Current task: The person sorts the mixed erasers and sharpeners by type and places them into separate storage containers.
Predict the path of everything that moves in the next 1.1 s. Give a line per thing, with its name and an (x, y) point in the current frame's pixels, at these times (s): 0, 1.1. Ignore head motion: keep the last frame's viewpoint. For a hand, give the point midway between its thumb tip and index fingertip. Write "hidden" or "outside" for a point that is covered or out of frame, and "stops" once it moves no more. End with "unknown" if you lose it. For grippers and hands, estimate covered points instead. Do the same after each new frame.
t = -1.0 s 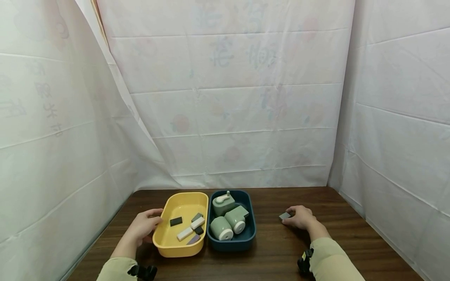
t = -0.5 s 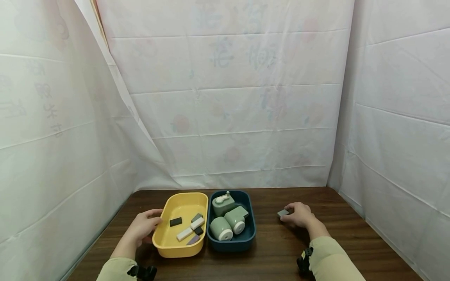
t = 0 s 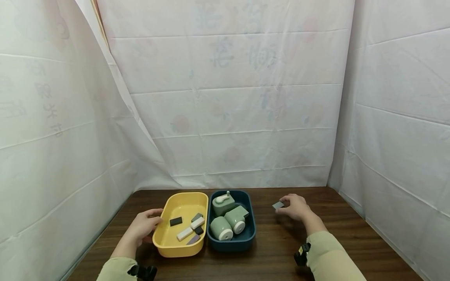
gray rectangular eraser: (278, 205) (260, 194)
right hand: (272, 207) (254, 195)

